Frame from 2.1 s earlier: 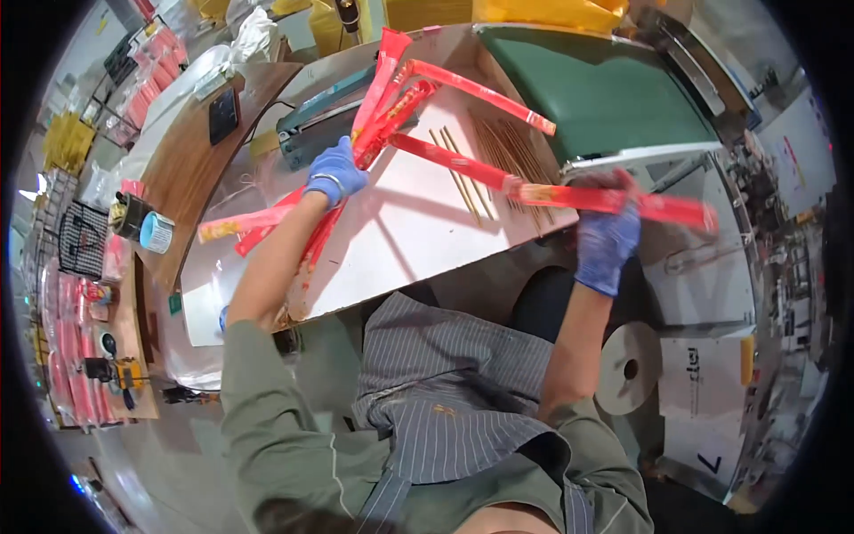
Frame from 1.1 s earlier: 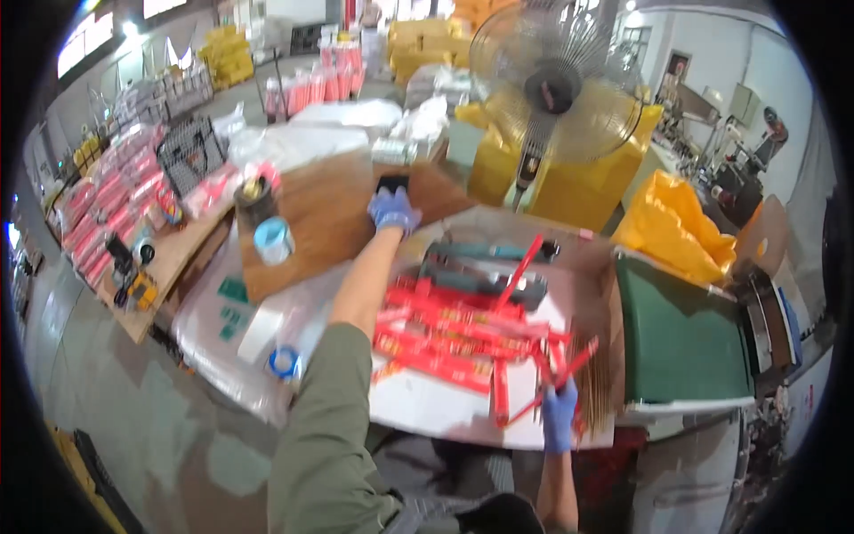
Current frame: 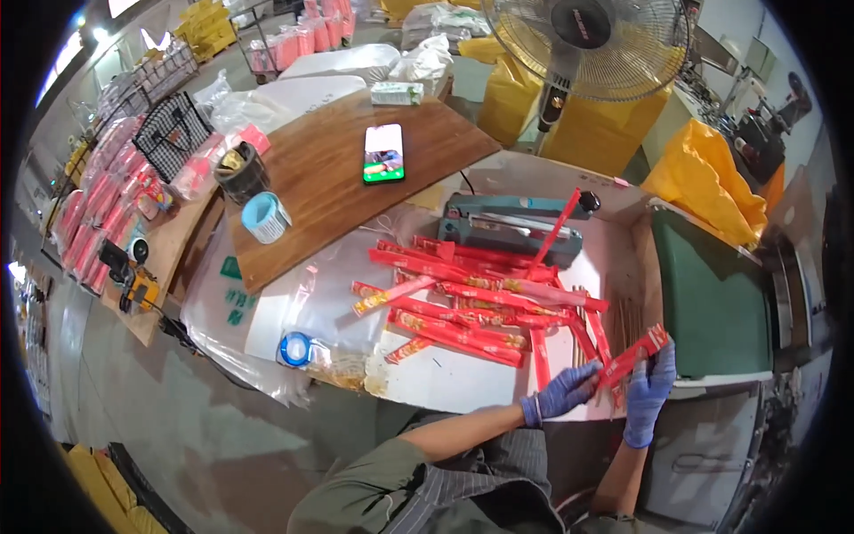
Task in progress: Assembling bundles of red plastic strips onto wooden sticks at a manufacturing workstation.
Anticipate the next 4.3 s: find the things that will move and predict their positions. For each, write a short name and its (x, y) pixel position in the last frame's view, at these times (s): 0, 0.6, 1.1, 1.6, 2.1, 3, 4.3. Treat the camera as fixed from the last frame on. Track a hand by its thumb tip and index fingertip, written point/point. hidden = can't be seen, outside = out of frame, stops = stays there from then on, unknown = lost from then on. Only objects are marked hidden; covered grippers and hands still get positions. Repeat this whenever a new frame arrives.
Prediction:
bunch of red plastic wrappers: (630, 358) (549, 366) (549, 370) (514, 406) (453, 365) (461, 318) (462, 406)
pair of wooden chopsticks: hidden (623, 336) (623, 351) (637, 380) hidden hidden hidden
left hand: (598, 383)/(604, 373) (582, 377)/(589, 370) (590, 386)/(586, 384) (561, 409)/(560, 397) (463, 356)/(475, 358) (478, 348)/(475, 343) (481, 411)/(494, 411)
right hand: (647, 347)/(655, 332) (569, 384)/(575, 371) (628, 352)/(632, 353) (672, 334)/(665, 337) (566, 273)/(566, 278) (549, 180)/(553, 179) (530, 373)/(536, 363)

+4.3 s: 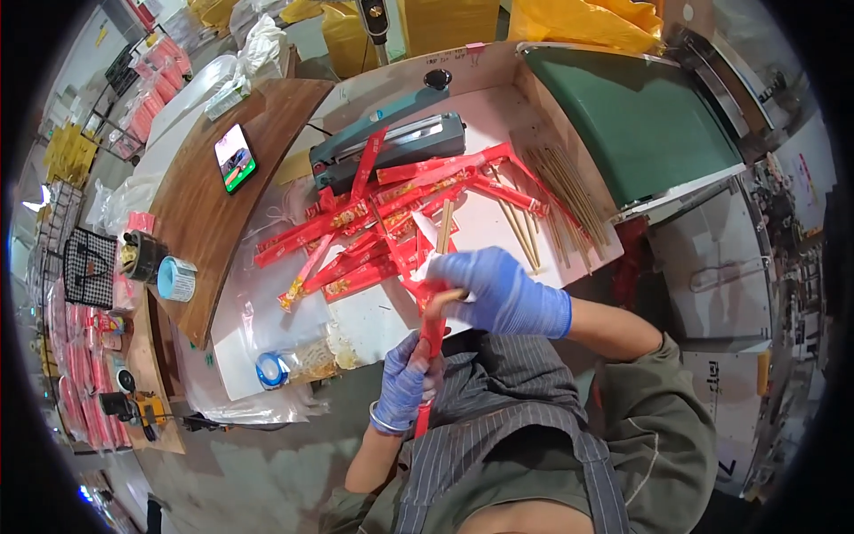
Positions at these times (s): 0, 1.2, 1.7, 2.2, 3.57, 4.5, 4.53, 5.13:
bunch of red plastic wrappers: (430, 340) (331, 248) (325, 320) (343, 304) (391, 310) (432, 328) (435, 330) (344, 334)
bunch of wooden chopsticks: (444, 240) (428, 280) (431, 203) (415, 283) (377, 91) (418, 128) (418, 124) (541, 148)
left hand: (428, 343)/(448, 334) (322, 223)/(330, 235) (342, 332)/(351, 322) (367, 323)/(375, 316) (383, 352)/(382, 328) (433, 357)/(425, 345) (432, 357)/(420, 349) (363, 352)/(373, 357)
right hand: (449, 283)/(449, 270) (387, 254)/(388, 260) (385, 141)/(389, 165) (379, 282)/(375, 271) (426, 151)/(442, 155) (436, 200)/(439, 203) (438, 200)/(442, 205) (571, 98)/(567, 109)

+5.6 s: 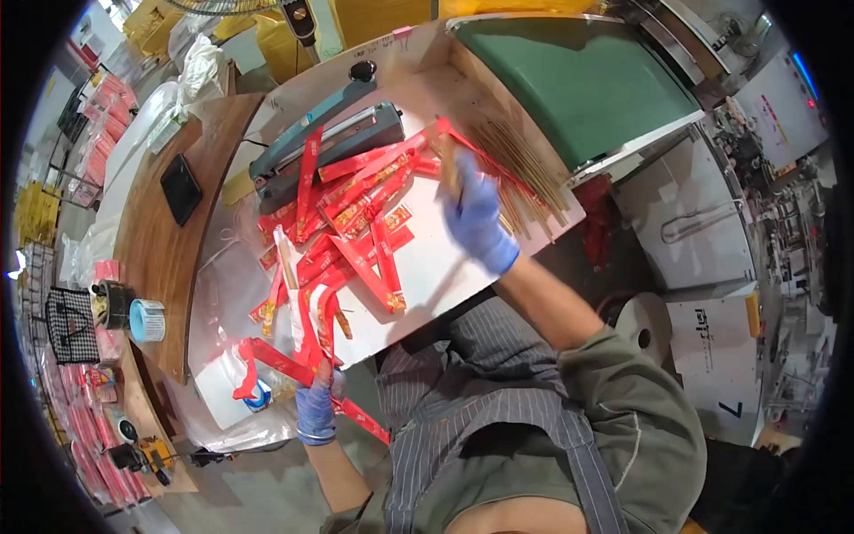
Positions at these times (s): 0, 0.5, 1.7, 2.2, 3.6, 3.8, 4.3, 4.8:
bunch of red plastic wrappers: (307, 347) (306, 343) (329, 264) (319, 266) (327, 278) (332, 279) (344, 284) (342, 292)
red and yellow chopstick packet: hidden hidden (346, 219) (289, 148) (318, 187) (339, 183) (368, 202) (371, 208)
red chopstick packet: hidden hidden (351, 238) (345, 203) (386, 236) (419, 254) (417, 278) (407, 260)
bunch of wooden chopsticks: (447, 160) (511, 151) hidden hidden hidden hidden hidden hidden
bunch of wooden chopsticks: hidden hidden hidden hidden (404, 145) (465, 135) (425, 115) (445, 121)
left hand: (324, 360)/(336, 364) (323, 357)/(335, 361) (351, 278)/(369, 270) (365, 290)/(372, 293) (364, 312)/(377, 285) (383, 310)/(388, 284) (384, 309)/(376, 289) (379, 313)/(371, 289)
right hand: (452, 178)/(452, 156) (492, 138)/(494, 114) (367, 308)/(361, 303) (402, 201)/(389, 192) (437, 96)/(421, 99) (480, 5)/(461, 5) (376, 66)/(380, 71) (378, 105)/(382, 103)

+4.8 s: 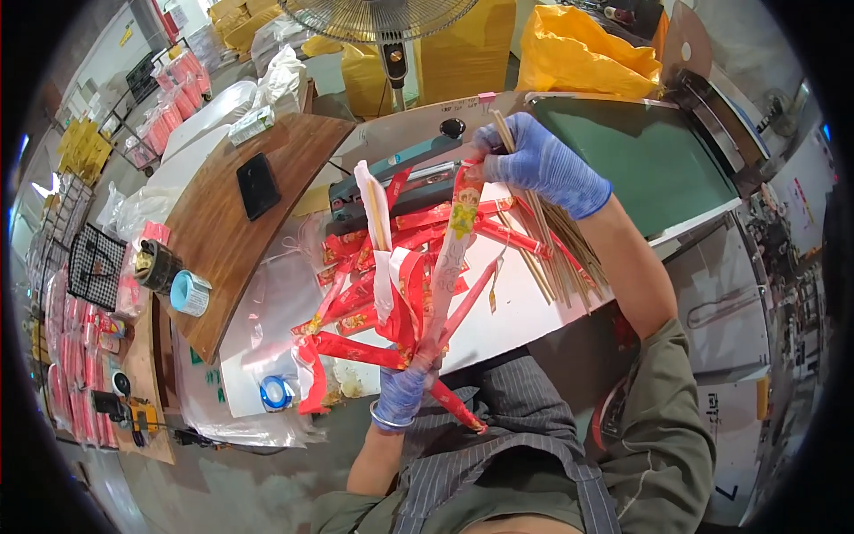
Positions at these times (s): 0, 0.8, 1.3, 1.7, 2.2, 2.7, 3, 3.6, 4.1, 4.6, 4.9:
bunch of red plastic wrappers: (403, 320) (436, 337) (362, 327) (356, 333) (323, 369) (337, 350) (339, 352) (372, 347) (384, 338) (366, 355) (364, 355)
long red chopstick packet: hidden (388, 217) (388, 217) (388, 217) (388, 213) (385, 227) (406, 291) (421, 316) (423, 323) (402, 319) (396, 323)
red and yellow chopstick packet: (451, 254) (455, 293) (393, 291) (378, 293) (334, 326) (322, 309) (322, 311) (386, 311) hidden hidden hidden
bunch of wooden chopsticks: (527, 194) (520, 259) (554, 224) (568, 213) hidden hidden hidden hidden hidden hidden hidden
pair of wooden chopsticks: hidden hidden hidden hidden hidden hidden hidden hidden (446, 241) (508, 191) (560, 214)
left hand: (434, 345)/(427, 324) (462, 346)/(455, 339) (386, 342)/(387, 345) (375, 351)/(372, 343) (348, 373)/(357, 384) (351, 354)/(369, 339) (351, 357)/(375, 338) (408, 361)/(400, 350) (409, 364)/(409, 350) (384, 367)/(391, 347) (376, 375)/(392, 356)
right hand: (477, 169)/(479, 168) (472, 208)/(484, 217) (597, 245)/(586, 247) (605, 246)/(593, 235) (396, 197)/(394, 201) (408, 211)/(401, 214) (417, 290)/(406, 284) (443, 262)/(448, 259) (456, 225)/(450, 232) (545, 124)/(540, 131) (546, 159)/(553, 161)

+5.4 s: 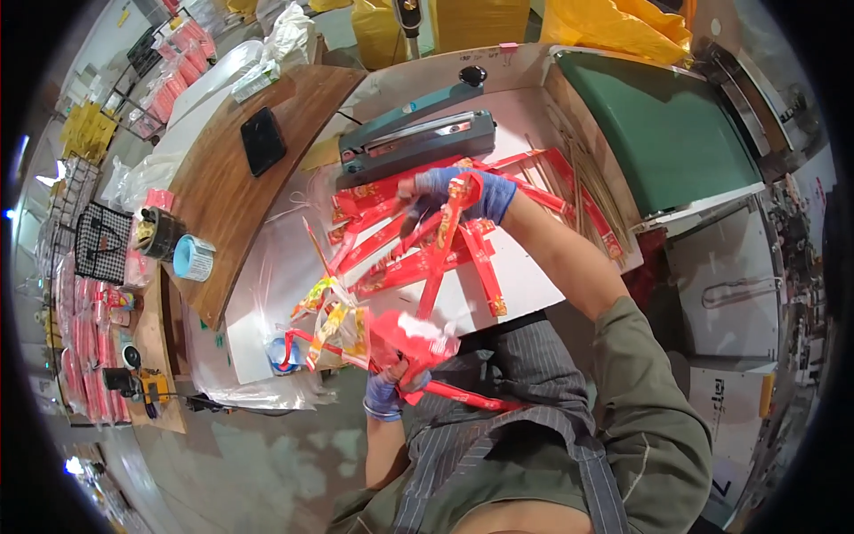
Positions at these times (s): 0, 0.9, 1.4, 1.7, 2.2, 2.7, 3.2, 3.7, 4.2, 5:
bunch of red plastic wrappers: (380, 344) (282, 326) (275, 327) (340, 306) (381, 305) (355, 321) (339, 338) (344, 336) (359, 309) (359, 340)
red chopstick packet: (528, 193) (528, 193) (528, 193) (528, 193) (528, 193) (528, 193) (528, 193) (517, 199) (471, 243) (447, 276)
red chopstick packet: hidden hidden hidden hidden hidden hidden (500, 162) (476, 154) (483, 190) (358, 229)
pair of wooden chopsticks: hidden hidden hidden (449, 197) (429, 207) (511, 155) (576, 208) hidden hidden hidden
left hand: (397, 364)/(418, 344) (320, 344)/(322, 307) (319, 328)/(331, 312) (386, 336)/(387, 304) (440, 325)/(436, 320) (403, 341)/(405, 340) (363, 341)/(372, 359) (370, 336)/(379, 353) (380, 316)/(406, 299) (415, 368)/(407, 331)
right hand: (411, 185)/(405, 213) (385, 323)/(374, 320) (469, 307)/(483, 308) (475, 262)/(465, 270) (442, 212)/(430, 205) (550, 72)/(545, 82) (559, 143)/(567, 141) (497, 180)/(499, 181) (506, 223)/(489, 213) (475, 191)/(486, 200)

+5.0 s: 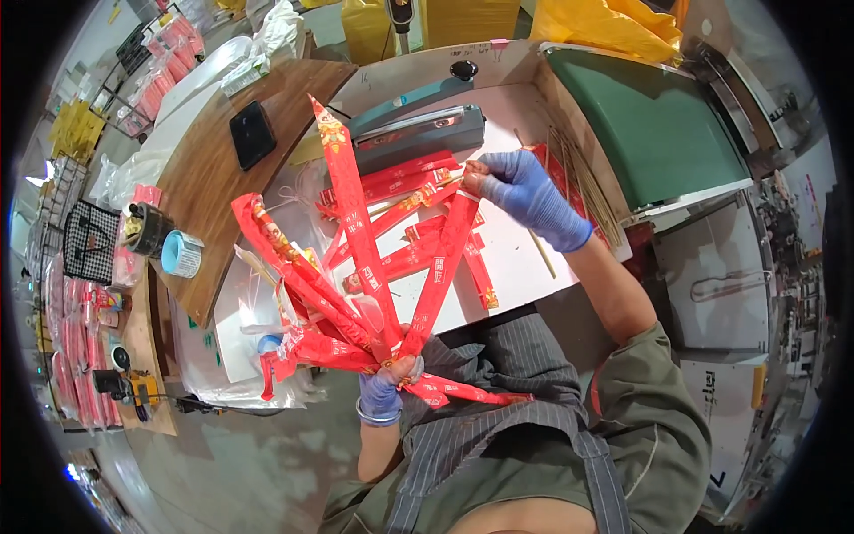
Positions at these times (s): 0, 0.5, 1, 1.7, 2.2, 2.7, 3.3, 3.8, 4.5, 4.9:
bunch of red plastic wrappers: (354, 334) (356, 329) (358, 329) (374, 320) (371, 322) (383, 316) (384, 314) (322, 342) (328, 336) (353, 300)
red chopstick packet: (443, 267) (447, 270) (440, 289) (456, 287) (452, 286) (471, 317) (476, 320) hidden hidden hidden
red chopstick packet: (354, 220) (355, 214) (358, 215) (400, 214) (421, 232) (424, 255) (435, 253) (340, 287) (335, 281) (360, 256)
red chopstick packet: hidden hidden (491, 174) (491, 174) (491, 174) (491, 174) (491, 174) (491, 174) (497, 171) (431, 252)
pair of wooden chopsticks: hidden hidden (466, 211) (559, 204) hidden hidden hidden hidden hidden hidden
pair of wooden chopsticks: hidden hidden hidden hidden hidden (431, 163) (447, 162) (526, 168) (567, 190) (567, 190)
left hand: (411, 361)/(402, 324) (412, 357)/(405, 325) (416, 358)/(413, 323) (407, 344)/(420, 331) (404, 332)/(411, 324) (414, 343)/(412, 329) (420, 344)/(410, 323) (340, 358)/(355, 365) (358, 354)/(363, 356) (392, 324)/(390, 299)
right hand: (472, 183)/(482, 192) (486, 177)/(502, 183) (476, 229)/(477, 235) (507, 131)/(505, 126) (437, 142)/(440, 137) (444, 170)/(443, 170) (462, 181)/(440, 176) (588, 135)/(582, 136) (481, 167)/(482, 180) (432, 247)/(431, 253)

